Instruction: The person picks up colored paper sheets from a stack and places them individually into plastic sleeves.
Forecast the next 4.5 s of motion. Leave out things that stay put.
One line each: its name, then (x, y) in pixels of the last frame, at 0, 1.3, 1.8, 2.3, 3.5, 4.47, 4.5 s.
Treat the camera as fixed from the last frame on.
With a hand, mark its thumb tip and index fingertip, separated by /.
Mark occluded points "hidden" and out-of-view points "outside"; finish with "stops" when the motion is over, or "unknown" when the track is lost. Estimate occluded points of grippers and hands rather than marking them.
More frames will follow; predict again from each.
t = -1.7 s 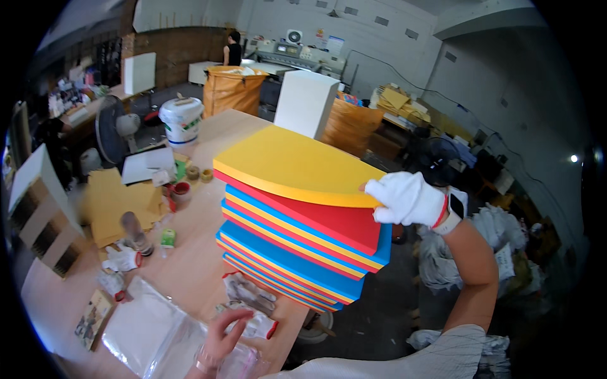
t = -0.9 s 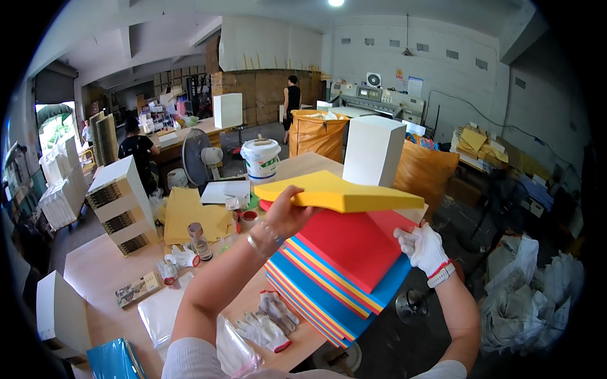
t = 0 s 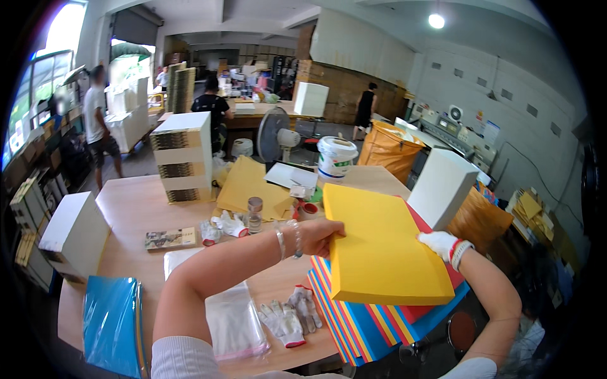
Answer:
yellow paper stack: (382, 244) (388, 236) (366, 296) outside (267, 370) (257, 340) (257, 338)
clear plastic sleeve: (226, 313) (226, 313) (226, 313) (226, 313) (212, 311) stops
left hand: (345, 232)/(351, 238) (376, 269)/(382, 268) outside/(341, 365) outside (199, 342)/(195, 334) (206, 319)/(211, 320) (208, 315)/(210, 315)
right hand: (418, 235)/(415, 245) (425, 235)/(435, 239) (436, 277)/(452, 267) outside (289, 364)/(305, 357) (287, 334)/(299, 332) (284, 331)/(297, 329)

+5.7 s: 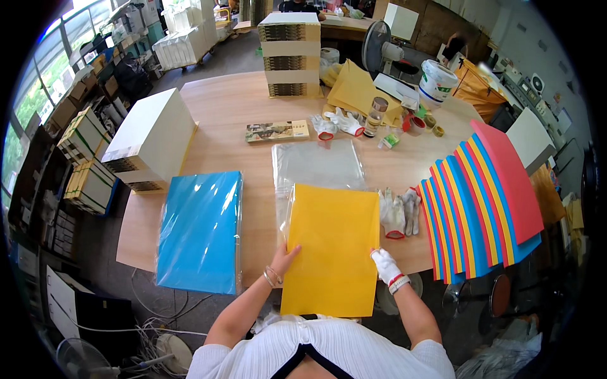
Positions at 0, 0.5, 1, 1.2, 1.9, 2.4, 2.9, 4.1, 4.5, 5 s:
yellow paper stack: (332, 248) (330, 226) (331, 229) (336, 227) (334, 231) (334, 231) (334, 228) (336, 231) (335, 227) (332, 233)
clear plastic sleeve: (327, 204) (327, 212) (329, 223) (335, 227) (335, 238) stops
left hand: (300, 246)/(297, 242) (297, 271)/(291, 258) (303, 290)/(297, 282) (304, 283)/(300, 277) (293, 306)/(300, 311) (288, 309)/(297, 312) (331, 298)/(331, 289) (302, 308)/(307, 310) (307, 308)/(310, 309) (292, 300)/(291, 309)
right hand: (372, 249)/(370, 252) (368, 266)/(367, 265) (372, 278)/(376, 277) (378, 275)/(381, 275) (359, 304)/(362, 301) (325, 333)/(328, 329) (329, 177)/(332, 171) (335, 291)/(333, 291) (338, 279)/(336, 279) (381, 292)/(381, 293)

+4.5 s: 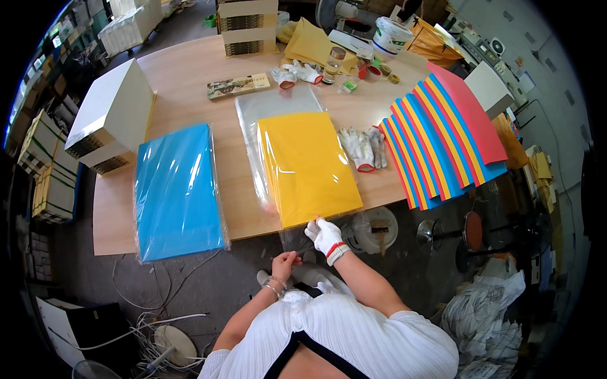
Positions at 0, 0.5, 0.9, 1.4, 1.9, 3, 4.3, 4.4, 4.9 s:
yellow paper stack: (307, 167) (305, 173) (305, 173) (305, 173) (305, 173) (306, 171) (176, 190) (176, 190) (185, 168)
clear plastic sleeve: (308, 173) (306, 177) (307, 180) (305, 182) (310, 183) (305, 171) (176, 190) (176, 190) (185, 168)
left hand: (294, 253)/(297, 255) (279, 247)/(279, 257) (277, 256)/(285, 263) (272, 259)/(282, 261) (271, 250)/(277, 240) (274, 229)/(271, 227) (143, 234)/(138, 228) (146, 218)/(145, 218) (146, 174)/(134, 163)
right hand: (319, 218)/(317, 218) (362, 226)/(362, 227) (369, 226)/(370, 227) (292, 272)/(293, 269) (376, 237)/(379, 223) (353, 206)/(355, 206) (221, 194)/(231, 183) (211, 205)/(222, 205) (450, 177)/(453, 172)

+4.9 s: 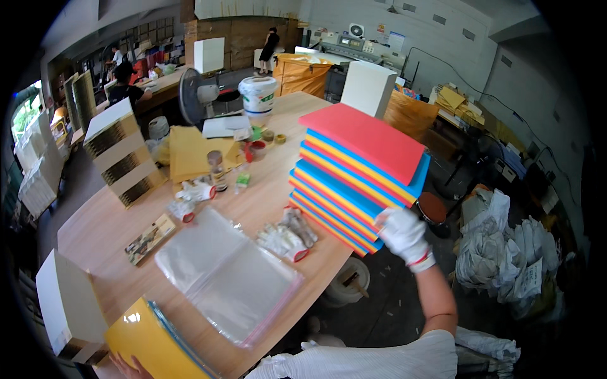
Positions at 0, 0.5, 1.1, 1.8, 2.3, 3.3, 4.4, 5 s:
red paper stack: (365, 139) (368, 134) (364, 126) (353, 158) (351, 220) (323, 323) (293, 287) (288, 283)
left hand: (130, 359)/(115, 355) (327, 220)/(329, 215) (366, 124)/(370, 130) (347, 161)/(344, 165) (364, 315)/(371, 272) (246, 313)/(242, 315) (251, 327)/(243, 325) (237, 320)/(246, 318)
right hand: (381, 230)/(381, 225) (406, 172)/(415, 135) (429, 149)/(419, 156) (371, 122)/(367, 131) (375, 183)/(387, 178) (337, 304)/(346, 296) (312, 263)/(318, 261) (310, 262)/(316, 261)

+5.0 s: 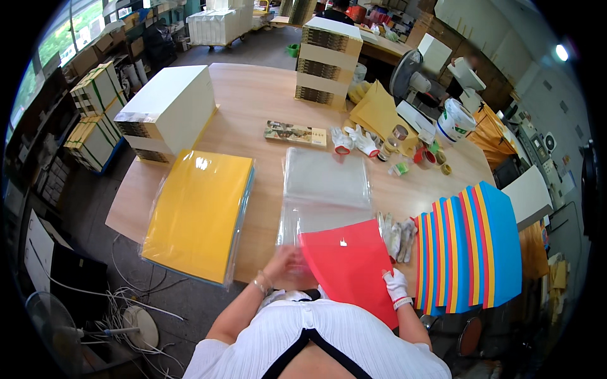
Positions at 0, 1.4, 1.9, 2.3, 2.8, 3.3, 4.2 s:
red paper stack: (351, 267) (338, 251) (334, 257) (330, 247) (322, 245) (326, 244) (325, 254)
clear plastic sleeve: (327, 223) (325, 206) (329, 236) (326, 239) (319, 241) (323, 246) (325, 258)
left hand: (298, 249)/(302, 255) (315, 213)/(311, 206) (299, 266)/(297, 261) (288, 297)/(283, 291) (287, 306)/(279, 300) (287, 301)/(284, 298) (273, 319)/(281, 322)
right hand: (383, 270)/(386, 275) (375, 218)/(372, 221) (370, 269)/(367, 270) (364, 294)/(363, 292) (357, 300)/(364, 297) (356, 303)/(356, 304) (306, 326)/(309, 325)

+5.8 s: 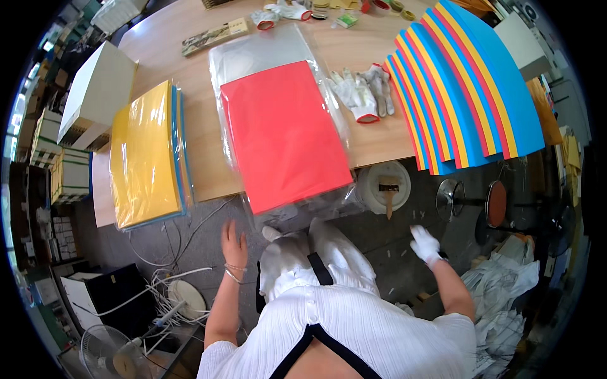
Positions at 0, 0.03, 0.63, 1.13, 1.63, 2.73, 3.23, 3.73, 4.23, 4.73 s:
red paper stack: (285, 135) (285, 135) (285, 135) (283, 134) (269, 127) (162, 153) (169, 151) (144, 148) stops
clear plastic sleeve: (286, 142) (286, 142) (285, 137) (283, 134) (272, 127) (165, 153) (170, 151) (144, 147) stops
clear plastic sleeve: hidden hidden hidden hidden hidden hidden (224, 91) (267, 112) (263, 94) (271, 96)
left hand: (247, 231)/(247, 224) (245, 228)/(243, 220) (244, 209)/(247, 212) (251, 192)/(252, 194) (233, 176)/(220, 169) (131, 179)/(120, 175) (133, 180)/(123, 176) (231, 124)/(238, 103) (286, 130)/(273, 110) (300, 155)/(293, 133)
right hand: (412, 242)/(411, 227) (404, 230)/(403, 212) (355, 175)/(355, 181) (350, 163)/(352, 171) (330, 176)/(328, 173) (199, 120)/(197, 123) (273, 47)/(272, 49) (299, 63)/(310, 63) (531, 157)/(536, 148) (522, 153)/(527, 145)

